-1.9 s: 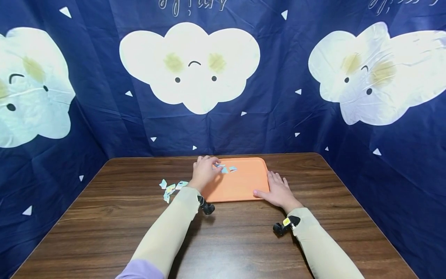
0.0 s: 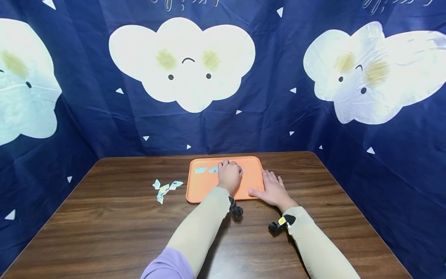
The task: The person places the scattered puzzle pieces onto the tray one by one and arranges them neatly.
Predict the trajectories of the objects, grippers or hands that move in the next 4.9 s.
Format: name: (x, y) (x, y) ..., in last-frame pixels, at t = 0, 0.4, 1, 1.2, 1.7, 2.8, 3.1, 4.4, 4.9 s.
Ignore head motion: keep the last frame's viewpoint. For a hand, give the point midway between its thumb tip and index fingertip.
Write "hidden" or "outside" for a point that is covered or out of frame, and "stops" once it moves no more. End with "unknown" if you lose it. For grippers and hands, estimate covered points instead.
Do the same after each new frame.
light blue and white puzzle piece: (156, 184) (156, 184) (156, 184) (156, 184) (156, 184) (157, 184) (155, 185) (173, 176) (194, 169)
left hand: (236, 173) (237, 176) (240, 174) (234, 170) (196, 169) (150, 184) (147, 185) (166, 177) (187, 170)

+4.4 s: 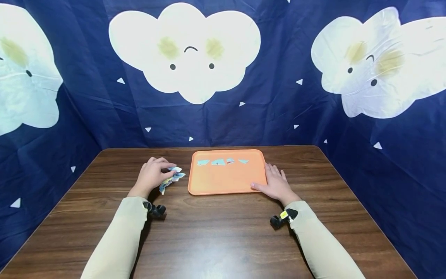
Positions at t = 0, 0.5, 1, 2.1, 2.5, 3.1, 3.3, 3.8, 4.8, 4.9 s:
light blue and white puzzle piece: (175, 169) (196, 162) (218, 161) (246, 162) (254, 167) (258, 165) (258, 164) stops
left hand: (168, 169) (189, 163) (214, 162) (241, 164) (247, 169) (249, 166) (249, 166) (251, 164) (186, 167) (180, 169)

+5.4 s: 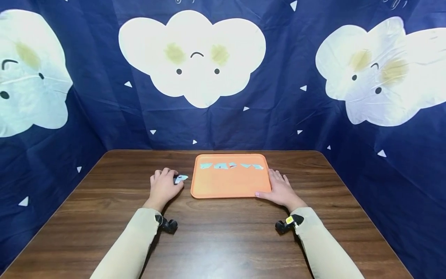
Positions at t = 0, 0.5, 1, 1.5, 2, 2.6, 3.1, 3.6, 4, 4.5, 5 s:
light blue puzzle piece with dark mark: (181, 178) (182, 176) (185, 169) (203, 171) (207, 176) stops
light blue and yellow puzzle piece: (171, 182) (171, 182) (171, 182) (171, 182) (171, 182) (171, 182) (171, 182) (169, 181) (170, 181) (181, 175) hidden
left hand: (173, 179) (173, 178) (177, 170) (196, 172) (200, 175) (196, 171) (171, 174) (164, 181) (164, 182) (175, 175) unknown

